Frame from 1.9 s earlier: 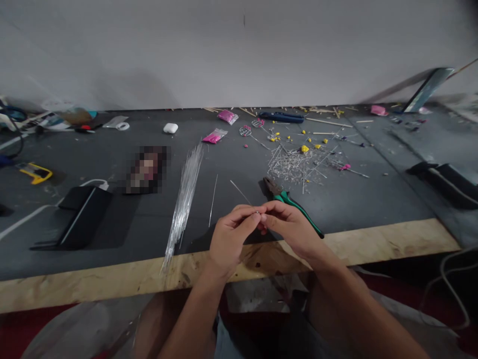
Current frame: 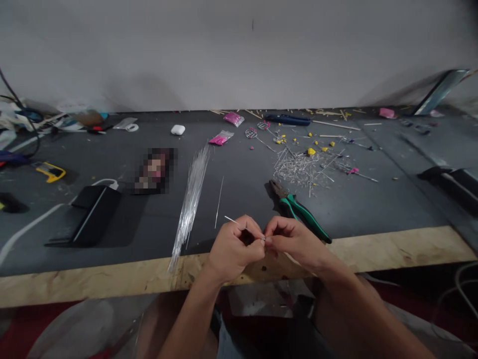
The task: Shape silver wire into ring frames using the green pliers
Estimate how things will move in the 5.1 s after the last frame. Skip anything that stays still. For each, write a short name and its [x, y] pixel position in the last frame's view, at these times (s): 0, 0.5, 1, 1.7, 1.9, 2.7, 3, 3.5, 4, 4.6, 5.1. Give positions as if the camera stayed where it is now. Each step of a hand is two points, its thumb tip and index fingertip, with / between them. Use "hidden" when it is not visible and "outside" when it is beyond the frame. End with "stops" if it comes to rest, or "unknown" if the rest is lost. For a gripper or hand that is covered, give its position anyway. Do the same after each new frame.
silver wire with shaped end: [246, 229] [245, 225] [244, 226] [246, 206] [247, 207] [247, 206] [249, 207] [245, 206] [247, 204] [244, 201] [236, 206]
left hand: [262, 244]/[259, 242] [257, 242]/[258, 240] [257, 241]/[257, 240] [261, 224]/[264, 223] [264, 221]/[268, 219] [252, 207]/[253, 205] [238, 205]/[239, 205] [219, 202]/[220, 203] [231, 201]/[231, 199] [246, 207]/[246, 200] [257, 208]/[255, 203]
right hand: [262, 241]/[268, 243] [261, 240]/[267, 243] [261, 239]/[267, 242] [266, 223]/[271, 229] [269, 220]/[274, 227] [274, 213]/[274, 216] [274, 213]/[272, 217] [273, 211]/[272, 215] [271, 212]/[270, 212] [272, 204]/[270, 202] [265, 210]/[264, 206]

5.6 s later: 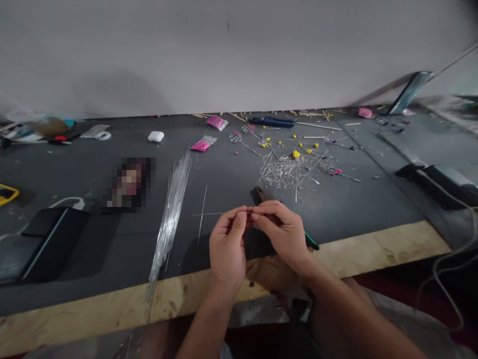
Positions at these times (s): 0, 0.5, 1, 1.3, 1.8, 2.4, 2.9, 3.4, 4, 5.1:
green-handled pliers: [277, 206] [277, 206] [277, 206] [277, 206] [278, 214] [277, 232] [261, 239] [254, 236] [251, 241] [252, 243]
silver wire with shaped end: [223, 213] [225, 218] [220, 219] [219, 225] [204, 219] [204, 219] [207, 211] [208, 216] [202, 216] [204, 218]
left hand: [243, 214]/[245, 211] [247, 220]/[248, 216] [241, 221]/[243, 220] [242, 225]/[241, 221] [215, 219]/[215, 216] [216, 213]/[216, 211] [225, 208]/[225, 204] [225, 208]/[224, 204] [217, 209]/[216, 204] [217, 213]/[216, 208]
right hand: [255, 217]/[252, 214] [258, 223]/[257, 217] [254, 223]/[254, 221] [250, 226]/[250, 224] [275, 235]/[280, 220] [282, 247]/[277, 245] [269, 266]/[259, 251] [263, 268]/[254, 250] [258, 277]/[246, 258] [262, 266]/[256, 263]

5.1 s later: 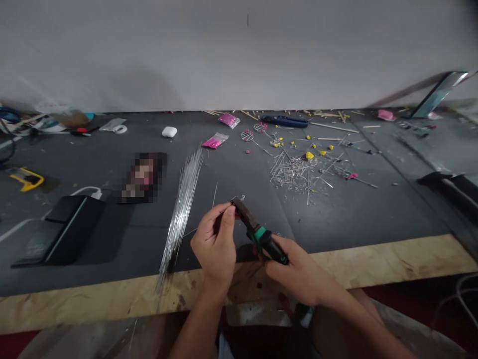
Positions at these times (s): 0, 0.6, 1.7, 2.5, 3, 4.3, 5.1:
green-handled pliers: [264, 242] [268, 246] [269, 244] [265, 240] [258, 245] [298, 210] [298, 210]
silver wire with shaped end: [216, 214] [219, 218] [217, 217] [214, 209] [212, 211] [227, 219] [223, 225]
left hand: [230, 210]/[229, 204] [232, 212]/[233, 207] [229, 211]/[230, 207] [229, 204]/[231, 200] [225, 207]/[227, 203] [243, 224]/[245, 218] [244, 228]/[248, 223]
right hand: [272, 267]/[266, 263] [272, 274]/[265, 265] [271, 273]/[263, 261] [268, 266]/[261, 257] [263, 269]/[257, 262] [281, 227]/[279, 207] [256, 228]/[254, 225]

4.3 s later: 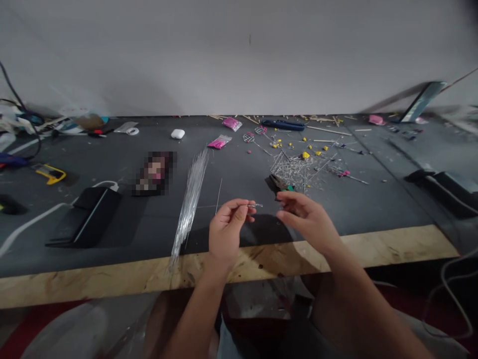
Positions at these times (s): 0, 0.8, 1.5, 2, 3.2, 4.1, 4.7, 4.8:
silver wire with shaped end: [232, 203] [229, 209] [234, 203] [231, 200] [231, 200] [233, 203] [239, 202] [241, 196]
left hand: [246, 207]/[247, 203] [246, 211]/[250, 207] [252, 206]/[255, 204] [251, 205]/[254, 203] [249, 206]/[252, 205] [235, 198]/[238, 198] [212, 191]/[219, 193] [205, 189]/[214, 190]
right hand: [278, 212]/[276, 196] [257, 212]/[255, 210] [263, 205]/[261, 211] [261, 207]/[258, 210] [259, 207]/[257, 211] [258, 213]/[255, 215] [266, 208]/[263, 212] [267, 205]/[264, 210]

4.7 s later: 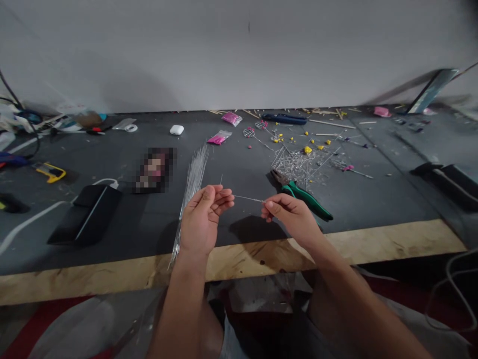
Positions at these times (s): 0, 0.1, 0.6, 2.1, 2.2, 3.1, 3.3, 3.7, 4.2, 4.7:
green-handled pliers: [296, 191] [296, 191] [296, 191] [327, 185] stops
short straight silver wire: [221, 181] [221, 181] [221, 181] [212, 181] stops
long straight silver wire: hidden hidden hidden hidden hidden hidden [185, 196] [175, 188] [257, 206] [294, 196]
left hand: [212, 187]/[219, 189] [205, 185]/[214, 186] [252, 201]/[254, 200] [220, 198]/[222, 192] [219, 201]/[222, 191] [190, 198]/[185, 192] [186, 198]/[183, 191] [178, 191]/[174, 183] [231, 208]/[242, 208] [261, 200]/[269, 196]
right hand: [267, 203]/[264, 208] [269, 201]/[265, 206] [260, 206]/[257, 211] [326, 195]/[332, 188] unknown

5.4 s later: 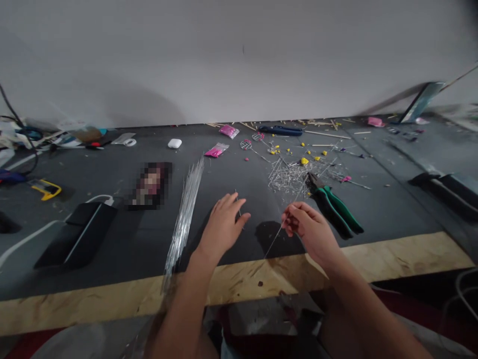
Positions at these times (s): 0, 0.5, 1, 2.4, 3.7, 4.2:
green-handled pliers: [329, 199] [329, 199] [329, 198] [303, 205] [288, 209] [268, 221]
silver wire with shaped end: [238, 208] [212, 207] [212, 207] [212, 207] [212, 207] hidden
long straight silver wire: [284, 221] [267, 213] [246, 216] [231, 204] [219, 200] [196, 218]
left hand: [246, 214]/[245, 202] [242, 223]/[242, 210] [243, 230]/[243, 235] [209, 222]/[216, 215] [203, 214]/[191, 196] [225, 207]/[224, 199]
right hand: [290, 206]/[289, 213] [269, 212]/[271, 214] [319, 205]/[330, 193] [306, 215]/[300, 206] [288, 221]/[283, 216] [271, 238]/[267, 232]

